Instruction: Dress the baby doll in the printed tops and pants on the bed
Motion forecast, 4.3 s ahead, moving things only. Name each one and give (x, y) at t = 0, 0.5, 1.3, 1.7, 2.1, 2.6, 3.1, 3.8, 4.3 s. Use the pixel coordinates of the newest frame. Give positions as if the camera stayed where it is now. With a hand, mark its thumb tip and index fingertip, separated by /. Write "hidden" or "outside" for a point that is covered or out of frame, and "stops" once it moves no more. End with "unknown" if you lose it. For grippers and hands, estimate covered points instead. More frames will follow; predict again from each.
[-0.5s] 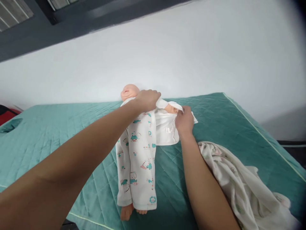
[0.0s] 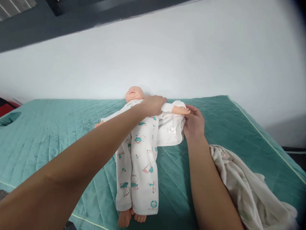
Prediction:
baby doll: (136, 113) (138, 115) (144, 118) stops
white baby pants with teal print: (138, 160) (138, 160) (132, 147) (131, 153) (132, 165) (134, 174) (135, 175) (134, 179) (133, 176)
left hand: (160, 109)/(162, 106) (160, 111)/(161, 107) (136, 108)/(134, 113) (137, 109)/(135, 118) (136, 112)/(132, 122) (120, 134)/(119, 145) (121, 139)/(123, 145) (120, 139)/(120, 148) (119, 137)/(119, 146)
right hand: (183, 111)/(188, 107) (189, 112)/(186, 103) (141, 123)/(147, 105) (141, 125)/(143, 113) (144, 130)/(148, 128) (152, 137)/(152, 136) (153, 140)/(154, 141) (147, 154)/(152, 158) (151, 130)/(150, 123)

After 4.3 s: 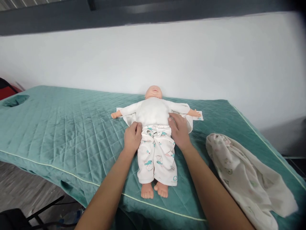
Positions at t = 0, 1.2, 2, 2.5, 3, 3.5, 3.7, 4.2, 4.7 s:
right hand: (170, 119)/(168, 114) (168, 112)/(165, 110) (169, 111)/(164, 112) (170, 108)/(170, 112) (167, 110)/(168, 113) (170, 108)/(168, 114) (168, 109)/(167, 115) (169, 111)/(167, 115) (171, 108)/(168, 111)

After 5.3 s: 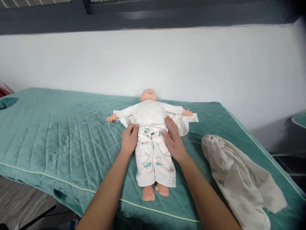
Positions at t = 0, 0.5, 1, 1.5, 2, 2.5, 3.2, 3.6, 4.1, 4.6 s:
white baby pants with teal print: (154, 154) (156, 159) (157, 163) (154, 149) (154, 150) (155, 155) (153, 144) (153, 146) (154, 150) (153, 156)
left hand: (138, 125)/(137, 133) (140, 136)/(139, 141) (145, 136)/(141, 139) (144, 121)/(141, 127) (143, 134)/(140, 141) (148, 144)/(142, 142) (148, 130)/(142, 129) (146, 142)/(142, 147) (154, 171)/(146, 145) (153, 169)/(144, 146)
right hand: (163, 130)/(163, 118) (155, 138)/(163, 134) (168, 150)/(169, 152) (162, 129)/(165, 135) (163, 126)/(165, 131) (170, 140)/(178, 153) (159, 138)/(162, 135) (159, 136)/(162, 135) (160, 142)/(162, 143) (156, 172)/(160, 154)

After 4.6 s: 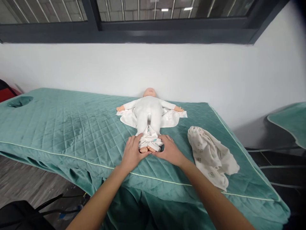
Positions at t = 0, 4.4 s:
white baby top with teal print: (168, 118) (156, 117)
white baby pants with teal print: (150, 141) (130, 144)
left hand: (150, 151)/(143, 134) (135, 125)/(136, 122)
right hand: (152, 151)/(155, 139) (157, 109)/(158, 110)

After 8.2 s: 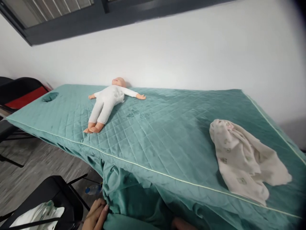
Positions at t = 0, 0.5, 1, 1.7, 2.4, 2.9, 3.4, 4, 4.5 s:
cream printed baby top: (265, 166) (265, 166) (265, 166) (229, 166) (174, 136) (171, 141) (172, 137) (176, 139) (177, 137)
cream printed baby pants: (236, 153) (236, 153) (236, 153) (219, 138) (160, 120) (184, 120) (201, 128) (203, 122) hidden

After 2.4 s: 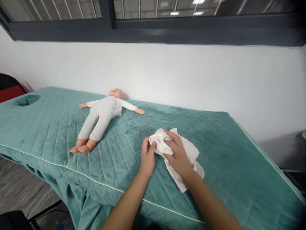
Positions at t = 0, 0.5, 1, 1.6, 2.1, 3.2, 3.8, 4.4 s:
cream printed baby top: (179, 163) (175, 166) (176, 163) (180, 163) (180, 161) (178, 161) (178, 163) (186, 155)
cream printed baby pants: (165, 144) (192, 146) (207, 155) (211, 151) hidden (267, 179) outside outside
right hand: (162, 147)/(160, 142) (202, 140)/(190, 136) (217, 141)/(206, 141) (198, 152)/(202, 144) unknown

